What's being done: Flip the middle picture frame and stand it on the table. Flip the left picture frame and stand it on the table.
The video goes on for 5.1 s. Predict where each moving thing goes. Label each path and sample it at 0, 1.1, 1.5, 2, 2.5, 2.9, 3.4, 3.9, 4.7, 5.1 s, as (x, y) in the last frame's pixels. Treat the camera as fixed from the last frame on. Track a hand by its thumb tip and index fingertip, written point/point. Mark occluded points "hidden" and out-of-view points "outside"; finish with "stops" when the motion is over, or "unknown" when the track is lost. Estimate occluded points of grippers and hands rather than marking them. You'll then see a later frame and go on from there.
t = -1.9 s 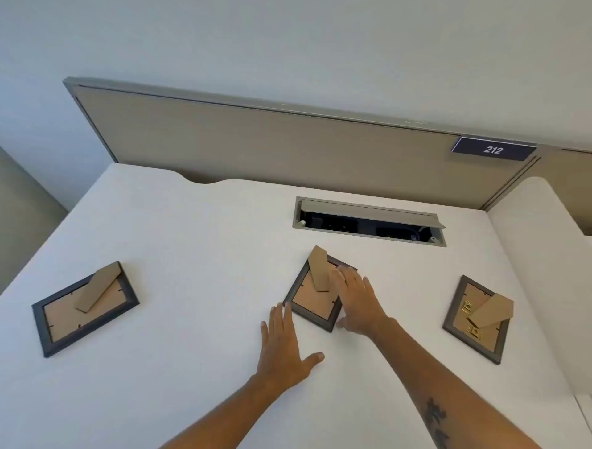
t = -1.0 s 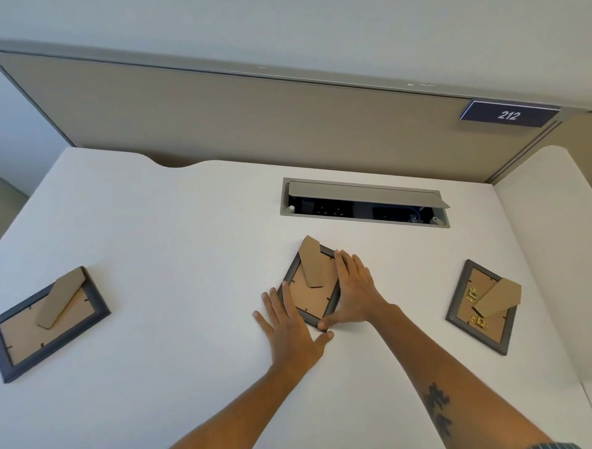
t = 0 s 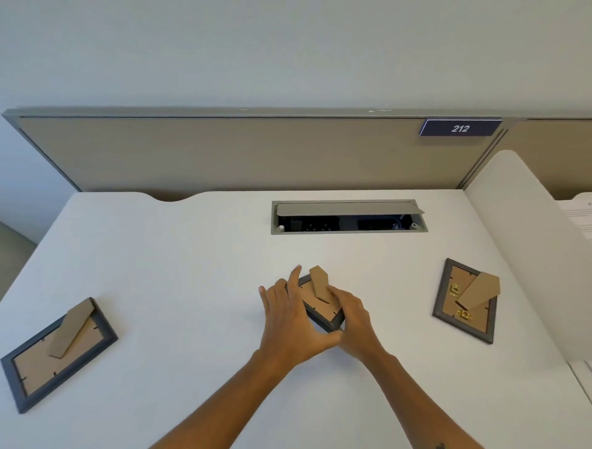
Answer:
black picture frame with birthday balloon print: (319, 302) (347, 346) (347, 345) (347, 335) stops
left hand: (344, 329)/(298, 267) (313, 309)/(319, 305) (309, 324)/(313, 313) (311, 338)/(308, 320) (310, 341)/(304, 320) (307, 348)/(297, 323) (297, 373)/(279, 337) (255, 400)/(230, 360) (131, 414)/(100, 393) (63, 420)/(35, 414)
right hand: (322, 325)/(328, 290) (348, 352)/(350, 333) (346, 352)/(350, 335) (348, 344)/(352, 327) (346, 342)/(350, 324) (341, 349)/(357, 330) (345, 377)/(366, 359) (320, 403)/(327, 397) (186, 390)/(201, 353) (132, 386)/(149, 349)

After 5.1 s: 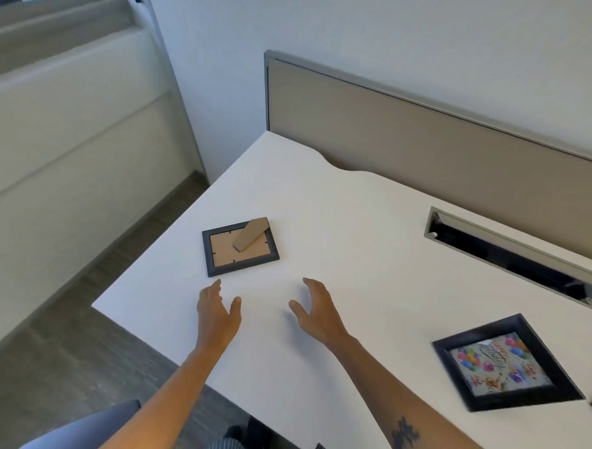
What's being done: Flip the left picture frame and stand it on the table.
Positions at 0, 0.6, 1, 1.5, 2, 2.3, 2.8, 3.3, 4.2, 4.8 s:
dark brown picture frame with donut print: (240, 247) (239, 245) (243, 248) (262, 256) (302, 276) (330, 284) (376, 305) (412, 334) (430, 348) (425, 348)
left hand: (239, 298)/(221, 282) (231, 275)/(202, 262) (227, 269)/(204, 262) (234, 262)/(233, 260) (291, 281)/(287, 271) (323, 294)/(313, 279) (408, 311)/(366, 280) (378, 299)/(370, 282) (402, 323)/(405, 315) (400, 322)/(405, 313)
right hand: (293, 301)/(305, 280) (261, 261)/(273, 251) (263, 262)/(278, 249) (280, 290)/(295, 271) (305, 310)/(319, 287) (329, 316)/(349, 290) (375, 330)/(379, 307) (422, 354)/(404, 341) (433, 368)/(421, 355) (415, 366)/(410, 357)

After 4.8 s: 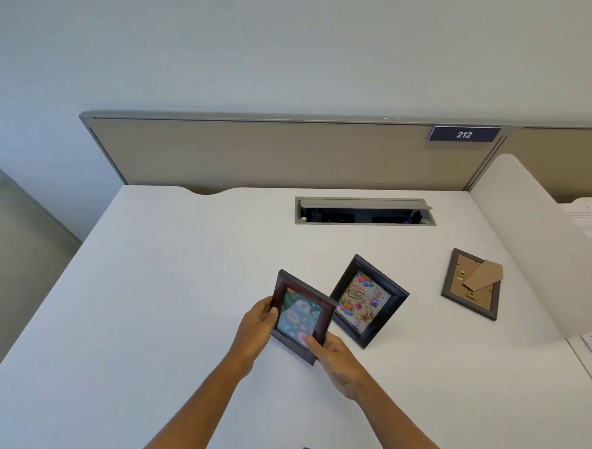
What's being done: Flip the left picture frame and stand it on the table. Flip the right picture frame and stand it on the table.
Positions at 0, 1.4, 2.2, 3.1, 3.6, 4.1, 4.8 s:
black picture frame with flower pot print: (473, 283) (473, 283) (468, 280) (466, 278) (454, 290) (469, 306) (477, 320)
left hand: (273, 305)/(276, 296) (330, 279)/(315, 253) (461, 348)/(441, 315) (439, 357)/(430, 332) (447, 352)/(437, 321) (487, 366)/(447, 306) (521, 379)/(448, 293)
right hand: (299, 336)/(300, 330) (385, 380)/(382, 363) (495, 306)/(466, 266) (494, 287)/(446, 277) (486, 320)/(436, 268) (482, 331)/(470, 262) (513, 324)/(475, 294)

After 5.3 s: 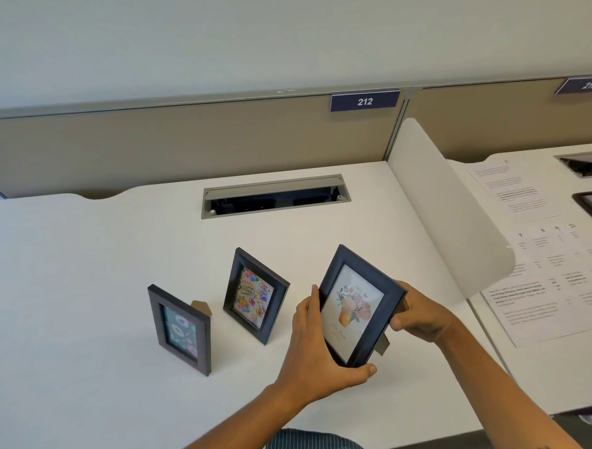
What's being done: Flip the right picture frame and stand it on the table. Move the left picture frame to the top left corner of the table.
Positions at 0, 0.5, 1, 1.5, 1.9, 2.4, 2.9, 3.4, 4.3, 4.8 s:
black picture frame with flower pot print: (355, 306) (354, 299) (350, 303) (345, 287) (336, 273) (332, 273) stops
left hand: (378, 366)/(320, 284) (373, 353)/(318, 280) (366, 353)/(313, 281) (361, 338)/(315, 282) (354, 358)/(317, 300) (348, 356)/(311, 303) (349, 359)/(312, 306) (357, 382)/(323, 316) (209, 330)/(172, 277) (134, 330)/(115, 295)
right hand: (375, 314)/(349, 282) (376, 297)/(370, 275) (369, 302)/(357, 299) (362, 281)/(354, 272) (355, 269)/(349, 263) (347, 269)/(342, 263) (344, 273)/(339, 268) (353, 283)/(370, 266) (277, 276)/(297, 237) (192, 310)/(214, 271)

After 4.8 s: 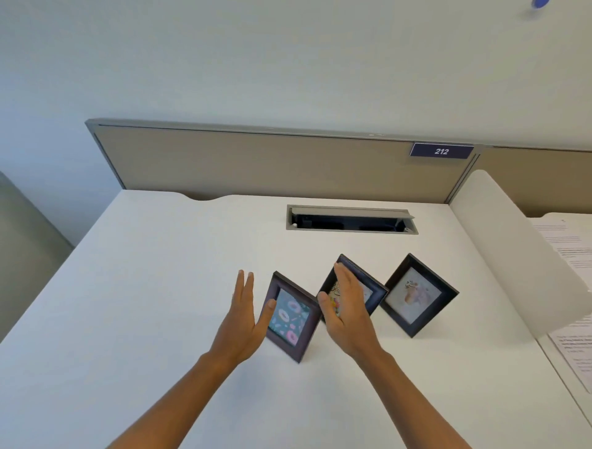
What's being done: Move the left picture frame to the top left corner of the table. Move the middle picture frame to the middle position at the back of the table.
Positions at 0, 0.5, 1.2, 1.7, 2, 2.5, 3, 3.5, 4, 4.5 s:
dark brown picture frame with donut print: (290, 317) (291, 317) (287, 310) (233, 266) (187, 240) (140, 202) (126, 195) (124, 195) stops
left hand: (272, 302)/(251, 273) (266, 290)/(274, 301) (263, 274)/(280, 288) (195, 239)/(218, 249) (150, 219)/(176, 225) (101, 182)/(126, 188) (89, 180)/(109, 186) (96, 188)/(88, 191) (154, 228)/(126, 216) (229, 284)/(202, 262)
right hand: (322, 293)/(336, 266) (305, 312)/(304, 307) (299, 300)/(298, 296) (245, 263)/(240, 255) (205, 237)/(198, 231) (157, 199)/(151, 195) (143, 193)/(133, 187) (135, 197)/(143, 187) (184, 247)/(192, 227) (247, 285)/(262, 263)

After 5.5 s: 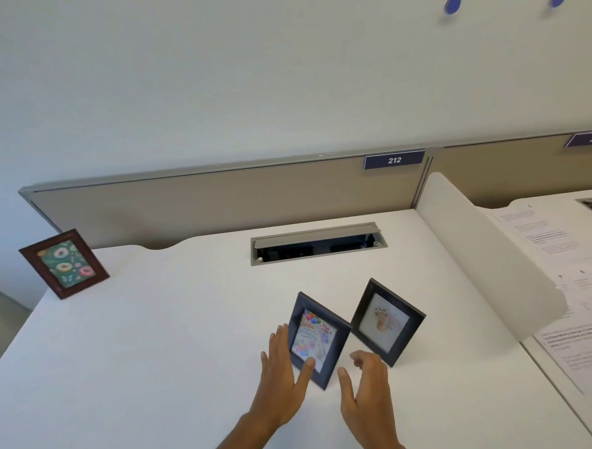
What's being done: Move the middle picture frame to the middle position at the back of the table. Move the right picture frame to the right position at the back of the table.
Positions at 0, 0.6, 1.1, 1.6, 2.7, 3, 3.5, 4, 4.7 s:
black picture frame with birthday balloon print: (316, 340) (315, 341) (304, 341) (246, 312) (223, 235) (222, 236) (223, 235) (223, 236) (210, 234)
left hand: (313, 359)/(287, 326) (292, 315)/(295, 307) (275, 318)/(281, 309) (211, 300)/(216, 291) (198, 229)/(200, 225) (199, 230)/(201, 226) (199, 231)/(202, 226) (203, 234)/(205, 232) (216, 271)/(197, 251)
right hand: (339, 372)/(346, 358) (330, 344)/(331, 337) (321, 342)/(319, 336) (265, 306)/(260, 303) (235, 232)/(236, 232) (236, 233)/(236, 233) (237, 235)/(237, 234) (234, 237)/(238, 233) (251, 261)/(263, 238)

